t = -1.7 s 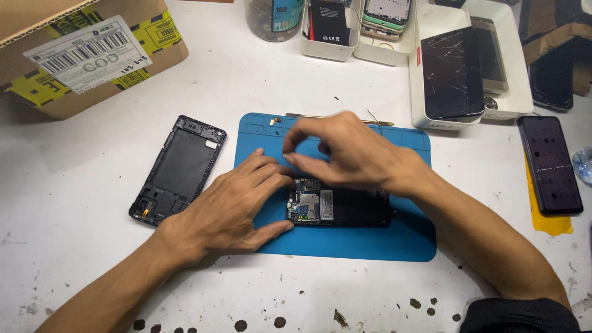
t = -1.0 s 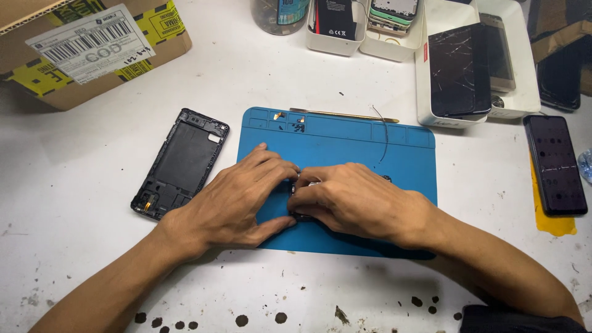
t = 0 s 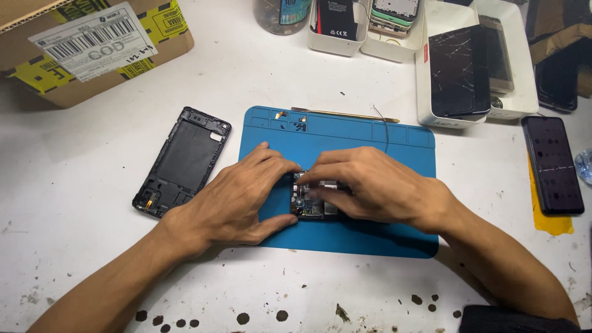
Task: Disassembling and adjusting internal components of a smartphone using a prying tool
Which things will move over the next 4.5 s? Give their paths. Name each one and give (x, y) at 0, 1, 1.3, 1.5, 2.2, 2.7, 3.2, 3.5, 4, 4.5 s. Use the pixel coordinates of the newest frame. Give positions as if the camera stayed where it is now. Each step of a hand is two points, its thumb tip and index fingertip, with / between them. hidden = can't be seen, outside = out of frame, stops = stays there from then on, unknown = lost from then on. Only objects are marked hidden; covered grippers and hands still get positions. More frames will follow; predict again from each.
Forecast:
left hand: (295, 220)/(299, 172) (294, 221)/(300, 172) (295, 220)/(299, 172) (296, 221)/(299, 175) (296, 220)/(301, 182) (286, 230)/(300, 217) (287, 225)/(302, 216) (286, 224)/(303, 216) (293, 219)/(300, 187) (293, 220)/(300, 183)
right hand: (314, 195)/(298, 183) (315, 203)/(308, 201) (304, 209)/(304, 211) (300, 209)/(301, 210) (311, 220)/(306, 207) (314, 219)/(310, 209) (313, 215)/(313, 205) (310, 214)/(307, 203) (304, 219)/(300, 204) (312, 210)/(297, 197)

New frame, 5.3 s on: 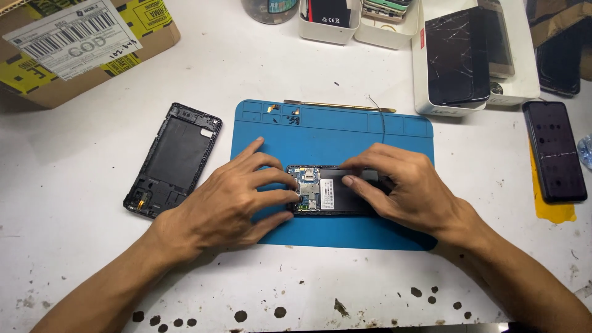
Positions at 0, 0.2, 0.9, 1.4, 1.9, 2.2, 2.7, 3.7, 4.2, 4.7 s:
left hand: (291, 217)/(298, 201) (292, 215)/(298, 200) (294, 208)/(297, 198) (290, 206)/(291, 203) (277, 188)/(279, 184) (281, 194)/(291, 185) (285, 196)/(288, 186) (291, 199)/(294, 192) (300, 203)/(296, 194) (300, 200)/(297, 193)
right hand: (347, 181)/(343, 166) (355, 168)/(354, 159) (357, 164)/(355, 156) (339, 205)/(336, 190) (317, 222)/(301, 197) (315, 207)/(302, 199) (312, 209)/(300, 189) (326, 198)/(319, 176) (320, 203)/(315, 184) (317, 211)/(312, 192)

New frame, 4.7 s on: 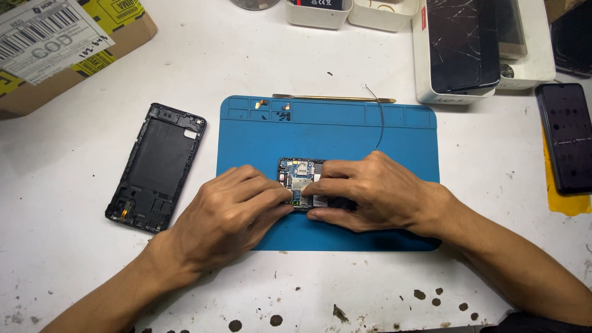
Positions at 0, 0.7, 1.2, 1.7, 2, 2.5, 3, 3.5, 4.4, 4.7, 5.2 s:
right hand: (311, 214)/(305, 194) (310, 214)/(305, 194) (310, 213)/(304, 193) (311, 213)/(292, 193) (310, 210)/(293, 195) (309, 210)/(298, 190) (310, 208)/(291, 194) (311, 209)/(304, 185) (313, 207)/(295, 192) (313, 208)/(294, 191) (314, 208)/(299, 191)

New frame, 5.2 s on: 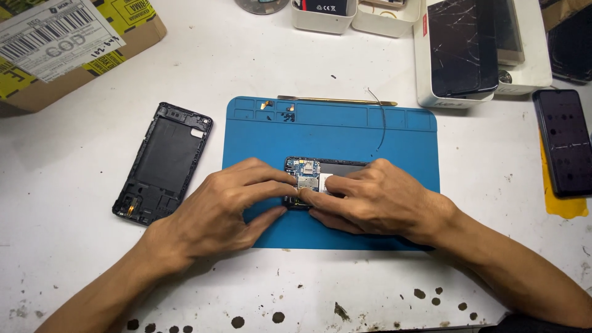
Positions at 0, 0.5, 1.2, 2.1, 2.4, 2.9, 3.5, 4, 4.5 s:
opened smartphone with exposed circuit board: (337, 187) (338, 185) (341, 185) (340, 184) (341, 183) (339, 187) (336, 192) (329, 209) (318, 217)
left hand: (287, 208)/(298, 192) (284, 216)/(286, 185) (289, 210)/(287, 187) (287, 209)/(296, 202) (291, 211)/(295, 204) (287, 208)/(294, 201) (286, 211)/(294, 193) (273, 199)/(288, 189) (290, 209)/(288, 177)
right hand: (317, 207)/(303, 190) (296, 206)/(290, 195) (294, 202)/(294, 197) (349, 207)/(342, 183) (366, 212)/(359, 154) (358, 221)/(358, 161) (352, 231)/(357, 169) (354, 246)/(358, 195) (352, 255)/(346, 216)

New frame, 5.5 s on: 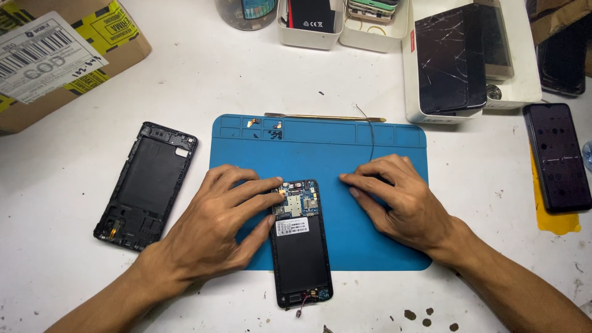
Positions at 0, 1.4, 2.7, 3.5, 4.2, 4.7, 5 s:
tiny camera module with silver connector: (278, 126) (278, 126) (325, 175) (317, 183) hidden hidden hidden
left hand: (274, 218)/(283, 196) (279, 227)/(278, 189) (275, 223)/(274, 189) (268, 230)/(275, 187) (269, 231)/(274, 187) (269, 230)/(274, 187) (270, 238)/(275, 185)
right hand: (351, 189)/(342, 177) (315, 227)/(308, 178) (327, 181)/(327, 175) (324, 181)/(313, 180) (324, 185)/(315, 175) (337, 203)/(331, 200) (336, 198)/(333, 194)

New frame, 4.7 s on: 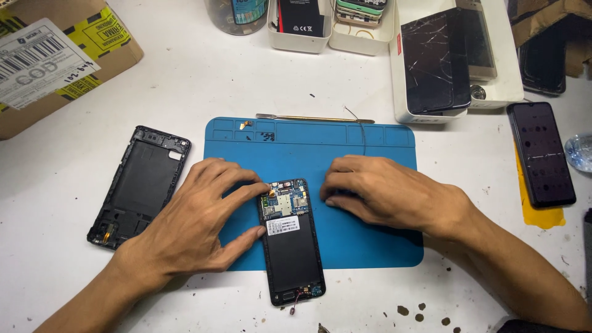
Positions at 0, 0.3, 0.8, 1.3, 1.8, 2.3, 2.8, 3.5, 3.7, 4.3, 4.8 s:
opened smartphone with exposed circuit board: (291, 241) (295, 239) (300, 235) stops
tiny camera module with silver connector: hidden hidden hidden (305, 197) (303, 194) (307, 184) (290, 186) (297, 191) (298, 184) (295, 182) (294, 188)
left hand: (264, 230)/(268, 188) (264, 238)/(268, 186) (270, 235)/(263, 194) (270, 235)/(263, 193) (269, 235)/(262, 192) (278, 233)/(263, 186) (274, 230)/(265, 187) (275, 231)/(264, 187) (275, 231)/(264, 187) (275, 231)/(264, 186) (272, 227)/(264, 188)
right hand: (330, 202)/(324, 200) (328, 197)/(326, 194) (318, 196)/(314, 191) (311, 202)/(305, 194) (310, 196)/(302, 191) (312, 186)/(304, 180) (300, 191)/(286, 184) (303, 193)/(295, 187) (302, 185)/(296, 182) (301, 183)/(293, 178) (302, 192)/(292, 186)

